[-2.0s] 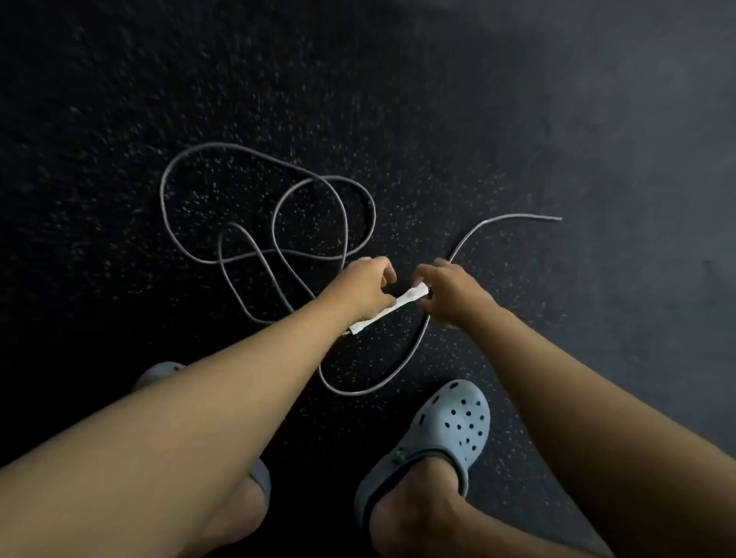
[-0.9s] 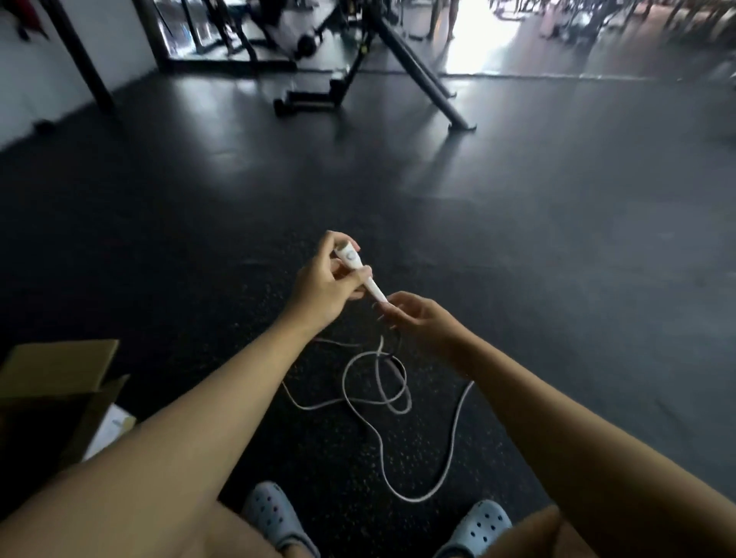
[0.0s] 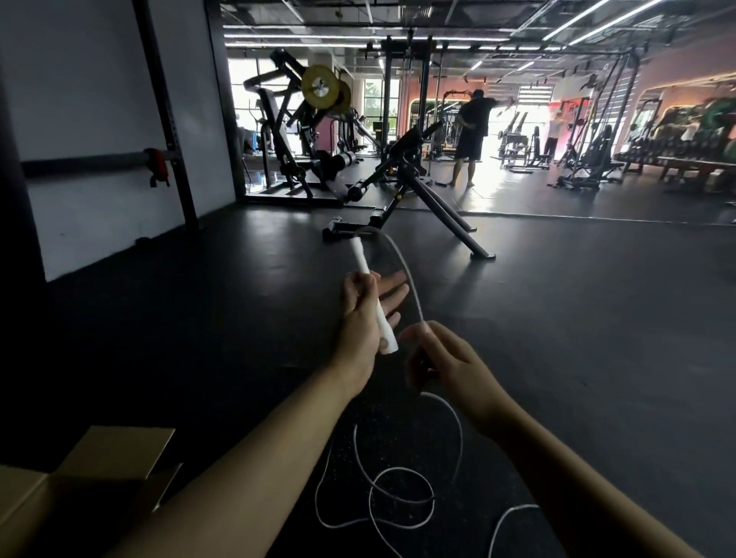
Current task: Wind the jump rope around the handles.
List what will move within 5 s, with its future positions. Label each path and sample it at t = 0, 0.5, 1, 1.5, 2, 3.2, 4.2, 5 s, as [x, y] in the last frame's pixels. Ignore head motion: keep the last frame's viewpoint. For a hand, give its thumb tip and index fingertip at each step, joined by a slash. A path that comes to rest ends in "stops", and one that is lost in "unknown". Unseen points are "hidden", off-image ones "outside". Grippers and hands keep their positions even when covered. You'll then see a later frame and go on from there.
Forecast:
gray jump rope with white handle: [375, 299] [360, 289] [352, 341] [402, 290] [392, 274] [407, 265] [378, 323] [406, 255]
left hand: [374, 276]/[387, 280] [373, 280]/[327, 232] [414, 315]/[395, 335] [375, 248]/[389, 251] [368, 260]/[340, 235] [394, 232]/[408, 234] [431, 317]/[416, 313] [385, 228]/[405, 230]
right hand: [419, 326]/[402, 342] [403, 317]/[395, 320] [409, 308]/[411, 305] [434, 291]/[416, 311] [431, 282]/[426, 315] [434, 264]/[418, 280] [419, 289]/[427, 280] [425, 263]/[416, 268]

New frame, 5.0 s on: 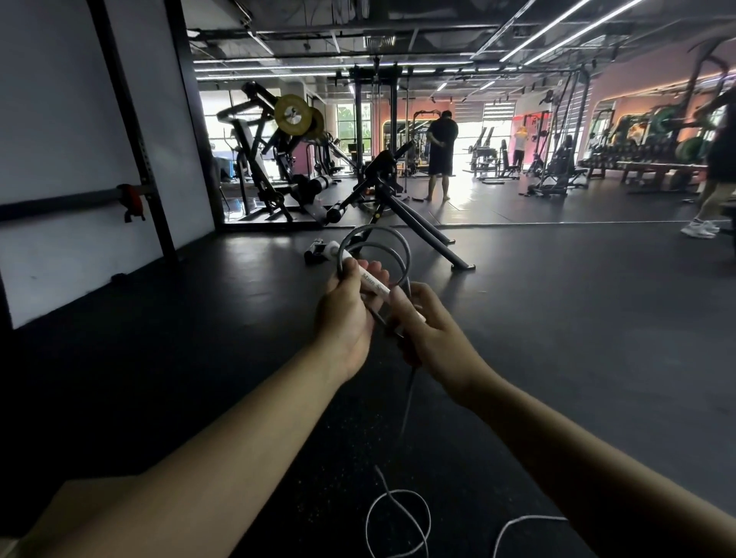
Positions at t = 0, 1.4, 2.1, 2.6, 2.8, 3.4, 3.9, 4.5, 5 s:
gray jump rope with white handle: [374, 284] [361, 300] [378, 293] [373, 349] [378, 362] [397, 271] [380, 266] [362, 324] [368, 286]
left hand: [352, 259]/[372, 260] [389, 253]/[384, 283] [364, 262]/[377, 266] [402, 355]/[422, 267] [409, 366]/[416, 305] [393, 248]/[391, 252] [374, 257]/[375, 271] [417, 306]/[400, 321] [373, 238]/[384, 274]
right hand: [390, 292]/[384, 295] [469, 259]/[454, 317] [403, 292]/[395, 296] [399, 330]/[402, 325] [395, 329]/[397, 302] [460, 232]/[434, 282] [411, 264]/[407, 296] [391, 283]/[409, 318] [473, 225]/[437, 291]

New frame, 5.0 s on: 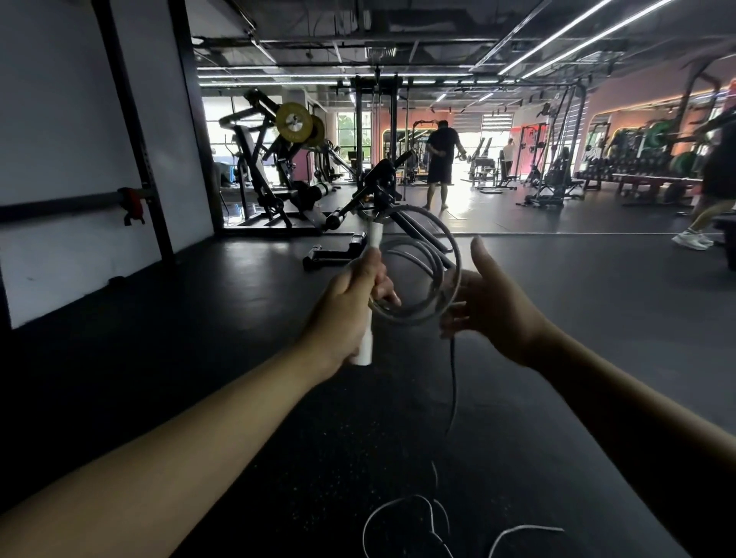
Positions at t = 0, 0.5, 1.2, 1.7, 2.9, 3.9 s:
gray jump rope with white handle: [369, 293] [376, 292] [389, 328] [401, 351] [399, 246] [370, 306]
left hand: [374, 248]/[385, 283] [358, 258]/[383, 274] [389, 303]/[358, 220] [427, 345]/[421, 316] [383, 233]/[383, 245] [414, 315]/[396, 315]
right hand: [470, 237]/[435, 299] [400, 279]/[385, 299] [408, 297]/[429, 302] [400, 305]/[415, 297] [427, 246]/[398, 286] [381, 280]/[392, 302]

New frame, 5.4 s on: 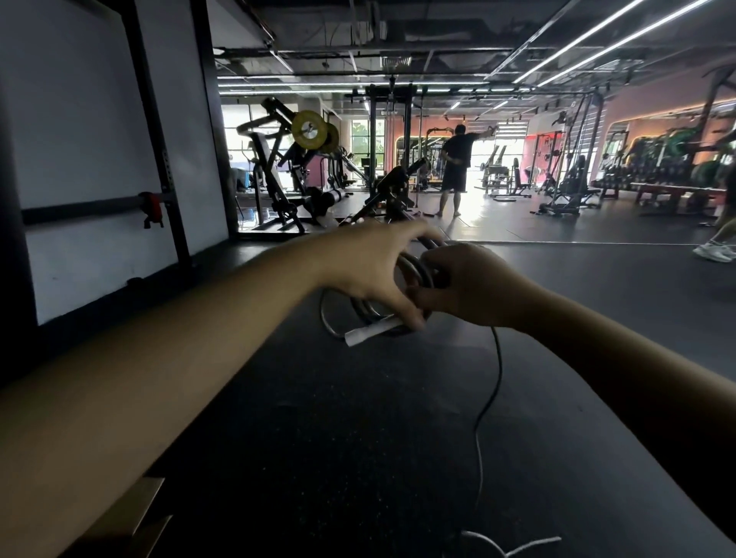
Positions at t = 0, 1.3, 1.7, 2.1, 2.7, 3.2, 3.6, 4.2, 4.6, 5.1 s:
gray jump rope with white handle: [385, 323] [395, 276] [368, 325] [362, 323] [383, 324] [377, 385] [393, 421] [382, 292] [397, 304] [388, 315]
left hand: [418, 326]/[444, 238] [397, 270]/[381, 269] [409, 335]/[403, 300] [408, 297]/[393, 314] [373, 275]/[392, 304] [394, 381]/[403, 321] [412, 412]/[416, 384] [379, 287]/[374, 287] [390, 296]/[386, 302] [396, 346]/[386, 291]
right hand: [409, 296]/[432, 294] [428, 278]/[422, 305] [385, 296]/[387, 310] [419, 263]/[411, 317] [400, 310]/[390, 320] [394, 356]/[404, 366] [386, 379]/[406, 351] [462, 313]/[432, 356] [420, 312]/[405, 342] [406, 304]/[419, 336]

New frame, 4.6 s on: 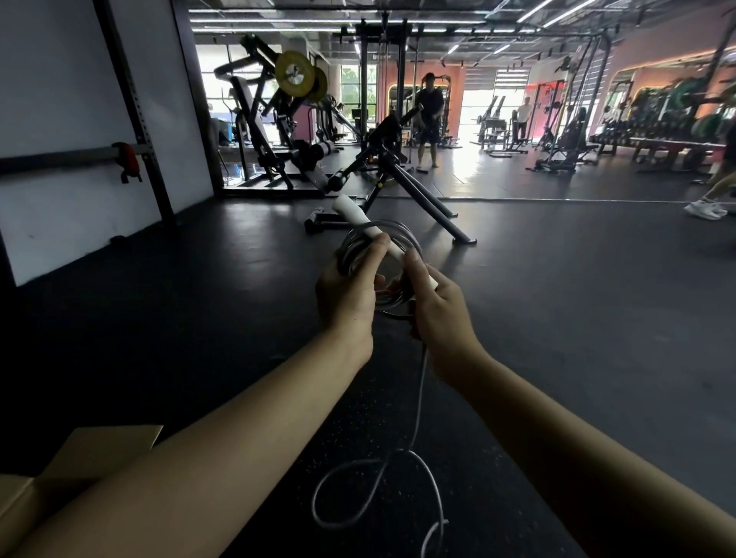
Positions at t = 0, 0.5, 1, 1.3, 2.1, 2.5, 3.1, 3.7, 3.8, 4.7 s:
gray jump rope with white handle: [388, 245] [378, 255] [351, 290] [346, 254] [391, 275] [381, 305] [394, 218] [381, 229] [381, 235] [370, 258]
left hand: [380, 236]/[376, 244] [385, 286]/[376, 232] [393, 294]/[378, 299] [370, 209]/[371, 236] [386, 234]/[356, 212] [415, 313]/[435, 233] [398, 201]/[385, 203] [379, 211]/[370, 223] [373, 215]/[351, 220] [396, 200]/[384, 236]
right hand: [411, 253]/[396, 285] [397, 243]/[410, 278] [415, 258]/[440, 305] [457, 240]/[435, 278] [414, 261]/[418, 274] [400, 272]/[412, 272] [462, 213]/[437, 263] [420, 220]/[409, 239] [420, 218]/[408, 233] [468, 201]/[449, 252]

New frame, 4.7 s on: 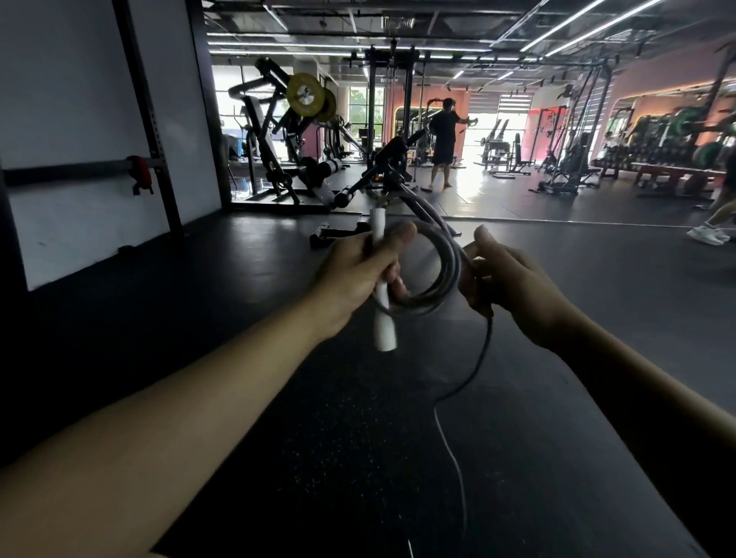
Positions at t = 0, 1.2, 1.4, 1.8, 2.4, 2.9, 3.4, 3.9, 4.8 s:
gray jump rope with white handle: [381, 280] [382, 341] [395, 310] [397, 240] [403, 258] [382, 316] [381, 268] [385, 284] [391, 310]
left hand: [407, 226]/[396, 260] [415, 340]/[422, 229] [415, 305]/[410, 238] [395, 221]/[387, 230] [405, 260]/[369, 210] [441, 317]/[404, 323] [379, 212]/[388, 246] [389, 254]/[393, 273] [409, 313]/[406, 269]
right hand: [476, 229]/[457, 276] [387, 297]/[396, 274] [435, 247]/[424, 270] [457, 237]/[426, 271] [425, 240]/[430, 263] [406, 256]/[431, 294] [464, 240]/[415, 280] [412, 272]/[411, 285] [435, 248]/[431, 274]

